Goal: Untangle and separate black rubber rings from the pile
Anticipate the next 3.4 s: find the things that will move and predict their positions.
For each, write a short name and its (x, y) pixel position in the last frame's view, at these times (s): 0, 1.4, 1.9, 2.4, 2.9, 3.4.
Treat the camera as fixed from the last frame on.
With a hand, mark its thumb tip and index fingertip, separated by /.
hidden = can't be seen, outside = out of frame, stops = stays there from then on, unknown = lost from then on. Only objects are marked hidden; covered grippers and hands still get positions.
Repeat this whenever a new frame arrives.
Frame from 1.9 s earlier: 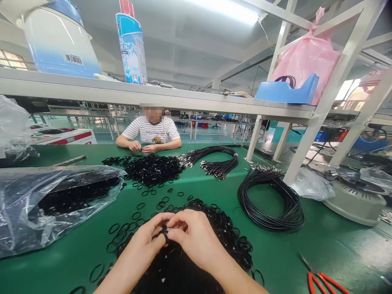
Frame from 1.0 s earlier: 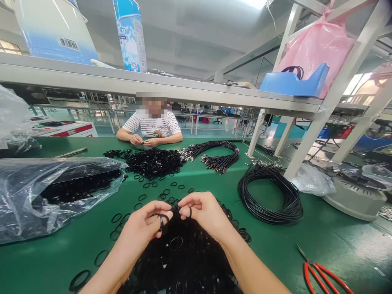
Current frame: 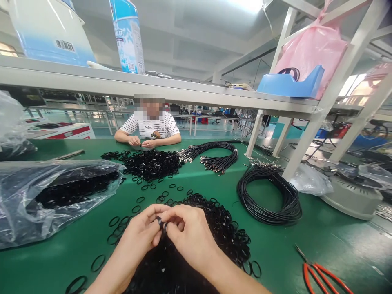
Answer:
small tangle of black rubber rings: (161, 224) (166, 219) (162, 218) (158, 216) (172, 216) (174, 216)
left hand: (170, 213)/(172, 213) (173, 212)/(173, 211) (170, 214)/(169, 211) (161, 208)/(171, 199) (174, 214)/(177, 205) (174, 214)/(174, 220)
right hand: (173, 226)/(159, 223) (172, 223)/(172, 225) (192, 204)/(189, 211) (170, 226)/(163, 227) (180, 213)/(173, 210) (178, 218)/(175, 220)

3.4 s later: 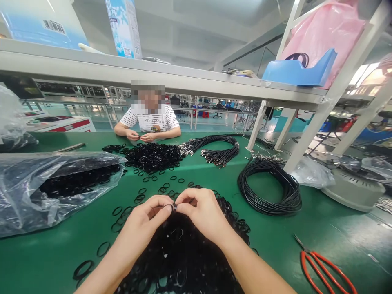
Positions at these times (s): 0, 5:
left hand: (174, 204)/(174, 210) (107, 176)/(103, 173)

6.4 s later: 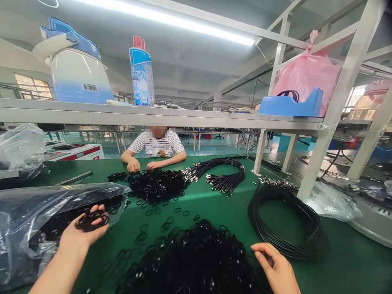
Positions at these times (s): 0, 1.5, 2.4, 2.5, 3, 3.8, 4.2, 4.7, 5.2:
handful of black rubber rings: (92, 220) (165, 269) (180, 278) (181, 278) (190, 273) (183, 280) (186, 282) (187, 277) (186, 276)
right hand: (256, 254)/(252, 252) (188, 263)/(177, 269) (213, 238)/(205, 246) (220, 231)/(212, 237) (214, 245)/(213, 241) (227, 242)/(229, 250) (213, 257)/(222, 264) (211, 242)/(209, 248) (208, 247)/(202, 246)

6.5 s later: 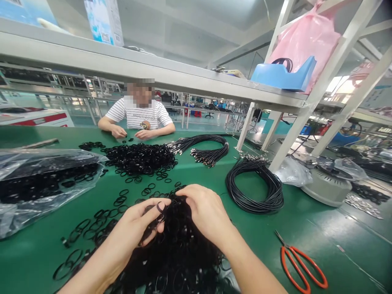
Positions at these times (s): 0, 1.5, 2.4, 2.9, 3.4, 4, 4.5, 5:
handful of black rubber rings: (153, 223) (153, 221) (148, 224) (143, 225) (138, 228) (146, 229) (150, 229) (145, 223)
left hand: (167, 203)/(169, 204) (170, 205)/(168, 199) (170, 208)/(165, 213) (168, 207)/(162, 212) (160, 201)/(155, 217) (170, 207)/(168, 211) (173, 216)/(169, 212) (165, 203)/(161, 209)
right hand: (189, 200)/(175, 199) (170, 207)/(166, 209) (171, 207)/(167, 204) (177, 204)/(170, 199) (178, 203)/(169, 197) (174, 204)/(167, 203) (171, 205)/(166, 203) (193, 187)/(188, 190)

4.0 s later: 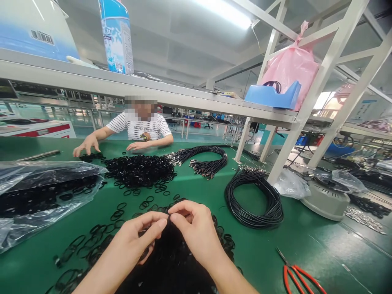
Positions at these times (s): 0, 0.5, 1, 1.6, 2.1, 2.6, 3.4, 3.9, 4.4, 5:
handful of black rubber rings: (146, 241) (149, 242) (145, 235) (150, 243) (147, 243) (148, 239) (151, 236) (147, 227) (144, 230) (148, 248)
left hand: (170, 218)/(168, 223) (172, 228)/(169, 224) (166, 214)/(161, 221) (166, 213)/(164, 233) (170, 216)/(165, 224) (169, 215)/(167, 215) (174, 223)/(169, 229) (163, 221)/(158, 214) (164, 220)/(160, 226) (166, 212)/(171, 220)
right hand: (174, 216)/(167, 214) (171, 217)/(167, 215) (192, 198)/(187, 202) (166, 223)/(162, 236) (174, 213)/(169, 221) (170, 215)/(166, 223) (174, 214)/(172, 222) (175, 212)/(174, 212) (184, 210)/(183, 210) (161, 233)/(156, 240)

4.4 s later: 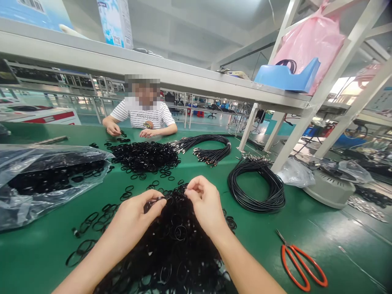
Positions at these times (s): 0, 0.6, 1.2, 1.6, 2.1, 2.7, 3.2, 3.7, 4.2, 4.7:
handful of black rubber rings: (151, 208) (155, 223) (149, 207) (153, 209) (141, 203) (148, 217) (154, 218) (159, 211) (158, 201) (165, 203)
left hand: (169, 201)/(166, 206) (171, 193)/(176, 201) (169, 198)/(163, 200) (173, 201)/(168, 208) (163, 194)/(154, 207) (158, 187)/(165, 196) (166, 192)/(171, 202) (169, 194)/(168, 210) (162, 190)/(163, 194) (166, 197)/(166, 198)
right hand: (188, 192)/(187, 192) (166, 211)/(162, 217) (173, 197)/(176, 197) (170, 200)/(174, 202) (192, 187)/(191, 192) (170, 204)/(171, 207) (164, 217)/(157, 220) (174, 203)/(167, 205) (178, 204)/(168, 198) (173, 205)/(170, 198)

